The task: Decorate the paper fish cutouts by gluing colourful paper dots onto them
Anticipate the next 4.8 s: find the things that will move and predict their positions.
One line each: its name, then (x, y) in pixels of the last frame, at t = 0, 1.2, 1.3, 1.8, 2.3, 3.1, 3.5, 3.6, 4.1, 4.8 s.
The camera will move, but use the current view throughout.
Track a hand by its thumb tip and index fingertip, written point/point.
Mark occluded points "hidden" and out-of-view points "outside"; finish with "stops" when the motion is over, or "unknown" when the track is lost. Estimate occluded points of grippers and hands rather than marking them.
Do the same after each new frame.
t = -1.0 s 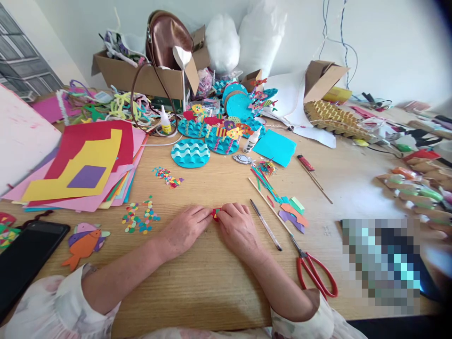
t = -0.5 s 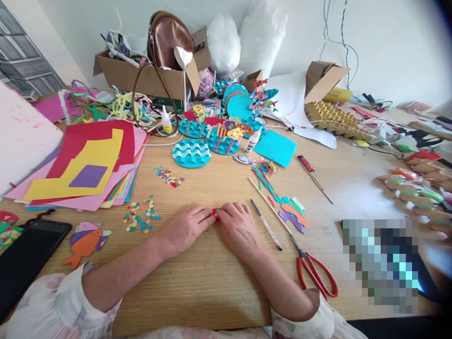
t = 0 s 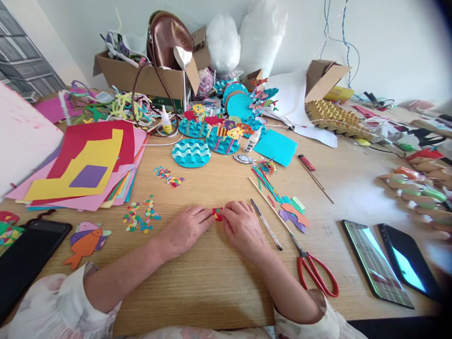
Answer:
left hand: (207, 225)/(217, 218) (206, 221)/(215, 217) (207, 222)/(216, 217) (206, 221)/(215, 217) (208, 225)/(218, 219) (208, 226)/(217, 218) (208, 225)/(217, 219) (208, 225)/(217, 219) (204, 222)/(216, 216) (194, 220)/(203, 220)
right hand: (224, 218)/(219, 221) (225, 218)/(216, 221) (225, 219)/(216, 221) (223, 219)/(215, 221) (222, 218)/(215, 220) (222, 217)/(216, 221) (223, 218)/(216, 222) (223, 219)/(217, 222) (238, 216)/(229, 213) (233, 210)/(229, 212)

